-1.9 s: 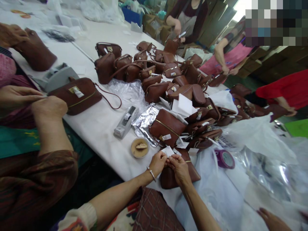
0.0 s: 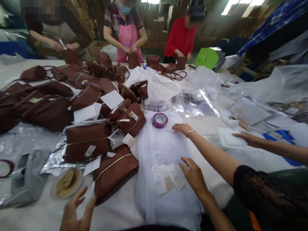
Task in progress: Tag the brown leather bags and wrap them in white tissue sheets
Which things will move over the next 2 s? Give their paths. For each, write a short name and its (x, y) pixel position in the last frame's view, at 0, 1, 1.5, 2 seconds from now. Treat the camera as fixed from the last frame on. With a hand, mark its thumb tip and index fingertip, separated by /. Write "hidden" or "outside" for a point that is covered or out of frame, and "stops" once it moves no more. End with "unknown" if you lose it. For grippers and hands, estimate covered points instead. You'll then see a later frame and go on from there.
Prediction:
bunch of white and tan tags: (167, 178) (166, 182) (163, 181) (114, 197)
right hand: (180, 161)/(180, 157) (161, 163)/(163, 159) (158, 157)/(160, 161) (60, 132)/(39, 138)

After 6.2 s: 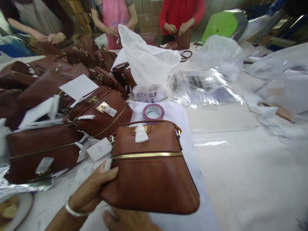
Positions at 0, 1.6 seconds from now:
brown leather zip bag: (149, 168) (151, 186)
white paper hang tag: (99, 150) (108, 152)
left hand: (121, 169)/(124, 159) outside
right hand: outside/(102, 217) (202, 221)/(187, 216)

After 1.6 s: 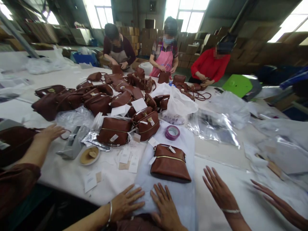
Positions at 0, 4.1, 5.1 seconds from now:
brown leather zip bag: (170, 164) (151, 149) (158, 145)
white paper hang tag: (154, 142) (147, 141) (149, 173)
left hand: (132, 213)/(147, 205) (162, 162)/(161, 154) (157, 150)/(164, 156)
right hand: (190, 186)/(185, 175) (157, 130)/(158, 128) (154, 173)/(149, 168)

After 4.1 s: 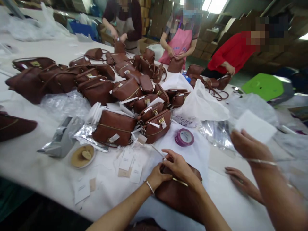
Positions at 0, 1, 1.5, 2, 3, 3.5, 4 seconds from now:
brown leather zip bag: (179, 191) (184, 184) (191, 182) (188, 193) stops
white paper hang tag: (159, 152) (157, 191) (161, 192) (161, 177) (155, 179) (152, 180) (152, 184)
left hand: (173, 177)/(170, 165) (168, 162)/(174, 169) (173, 180)/(175, 175) (168, 177)/(167, 166) (160, 177)/(154, 173) (158, 179)/(152, 174) (155, 183)/(150, 178)
right hand: (175, 141)/(175, 137) (164, 196)/(157, 188) (165, 204)/(160, 195) (182, 209)/(176, 212) outside outside outside

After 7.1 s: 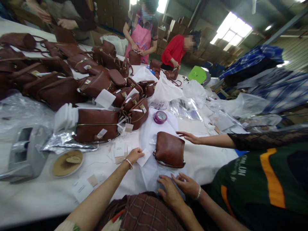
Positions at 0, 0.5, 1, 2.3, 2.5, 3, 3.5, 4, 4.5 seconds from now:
white paper hang tag: (144, 157) (145, 152) (157, 145) (154, 136) (155, 136) (148, 134) (149, 134) (147, 136) (155, 132)
left hand: (144, 155)/(141, 155) (142, 154)/(142, 153) (155, 143)/(161, 140) (152, 137)/(154, 131) (152, 135)/(153, 130) (145, 133)/(146, 129) (145, 134)/(145, 129) (143, 136)/(144, 131) (152, 131)/(152, 125)
right hand: (159, 183)/(159, 177) (161, 192)/(157, 182) (164, 184)/(159, 175) (165, 146)/(161, 143) (166, 139)/(168, 131) (168, 135)/(168, 133) stops

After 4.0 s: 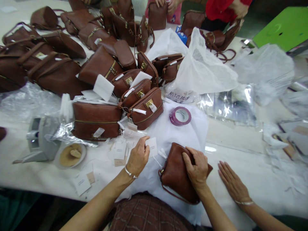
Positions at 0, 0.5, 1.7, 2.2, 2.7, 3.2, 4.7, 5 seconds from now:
white paper hang tag: (151, 147) (165, 143) (160, 149) (166, 145) (165, 145) (156, 145) (168, 159) (166, 155)
left hand: (146, 146)/(149, 138) (160, 139)/(163, 130) (157, 150)/(161, 142) (164, 147)/(166, 146) (161, 144)/(159, 146) (155, 140)/(152, 144) (170, 158)/(164, 159) (170, 156)/(163, 149)
right hand: (185, 154)/(187, 149) (185, 154)/(186, 149) (189, 159)/(190, 155) (182, 152)/(182, 146) (181, 151)/(182, 146) (181, 151)/(182, 146) (196, 193)/(197, 182) (192, 195)/(194, 184)

